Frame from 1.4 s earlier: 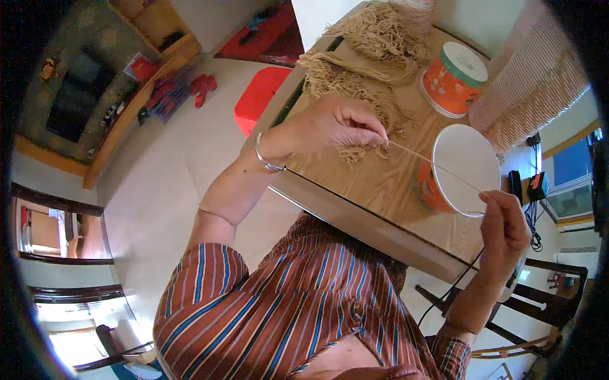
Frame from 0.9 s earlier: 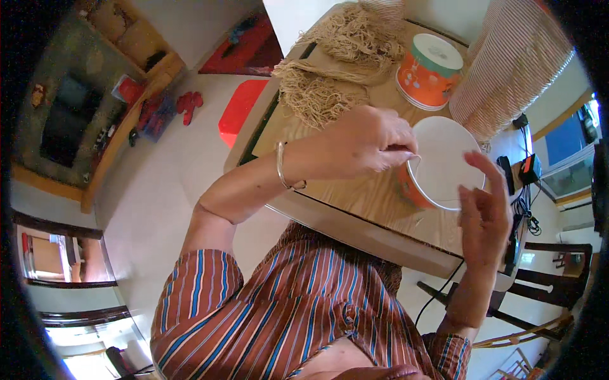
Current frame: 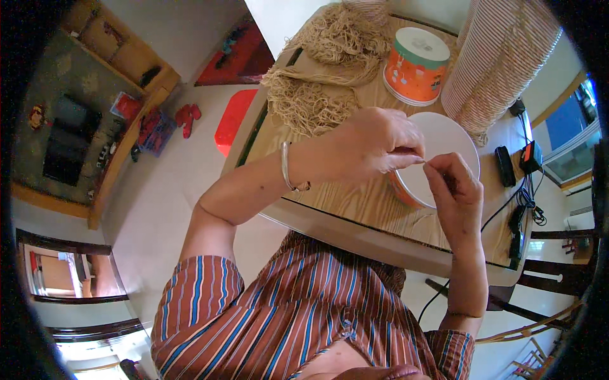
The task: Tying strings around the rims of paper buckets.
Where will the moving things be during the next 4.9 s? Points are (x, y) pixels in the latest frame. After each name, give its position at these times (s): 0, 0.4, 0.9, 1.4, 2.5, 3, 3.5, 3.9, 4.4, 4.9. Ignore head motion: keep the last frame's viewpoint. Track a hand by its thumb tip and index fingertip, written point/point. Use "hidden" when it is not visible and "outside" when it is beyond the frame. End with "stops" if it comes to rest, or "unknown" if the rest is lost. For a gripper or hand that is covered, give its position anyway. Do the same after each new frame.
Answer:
orange paper bucket with white inside: (434, 160) (434, 160) (434, 160) (434, 160) (434, 160) (434, 160) (434, 160) (434, 160) (425, 182) (435, 180)
piece of tan string: (424, 163) (437, 164) (432, 173) (426, 181) (431, 175) (429, 174) (430, 169) (451, 189) (436, 198) (426, 205)
left hand: (412, 161)/(415, 153) (406, 123)/(404, 134) (431, 171)/(417, 173) (417, 184)/(411, 183) (421, 176)/(420, 168) (419, 174)/(418, 167) (419, 174)/(419, 166) (398, 125)/(391, 121) (397, 150)/(401, 138) (400, 157)/(404, 139)
right hand: (429, 170)/(431, 171) (442, 176)/(445, 178) (434, 182)/(439, 182) (430, 187)/(433, 184) (439, 182)/(439, 178) (435, 181)/(437, 175) (435, 175)/(433, 173) (451, 166)/(451, 167) (426, 169)/(426, 172) (413, 183)/(412, 187)

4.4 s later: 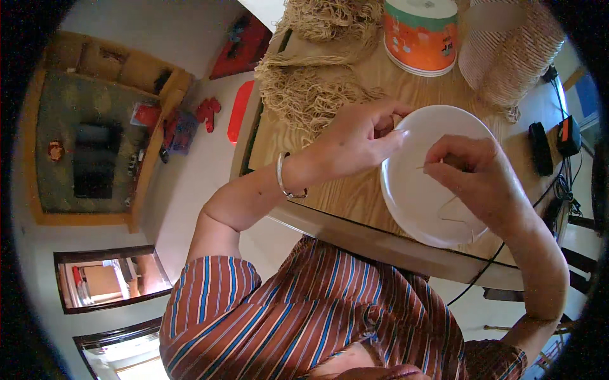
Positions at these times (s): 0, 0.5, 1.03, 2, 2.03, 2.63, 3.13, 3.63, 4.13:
orange paper bucket with white inside: (440, 177) (450, 176) stops
piece of tan string: (447, 205) (435, 214) (435, 214) (430, 212) (430, 212) (428, 209) (392, 163) (424, 170) (434, 158)
left hand: (402, 140)/(408, 123) (405, 151)/(410, 125) (406, 147)/(412, 121) (394, 145)/(399, 136) (391, 150)/(396, 141) (388, 183)/(391, 170) (366, 163)/(373, 162) (407, 172)/(416, 164) (435, 156)/(440, 147)
right hand: (434, 168)/(436, 170) (418, 186)/(419, 190) (416, 182)/(415, 185) (407, 180)/(405, 182) (407, 180)/(406, 182) (406, 178)/(407, 179) (421, 182)/(425, 185) (414, 180)/(418, 183) (420, 180)/(410, 159)

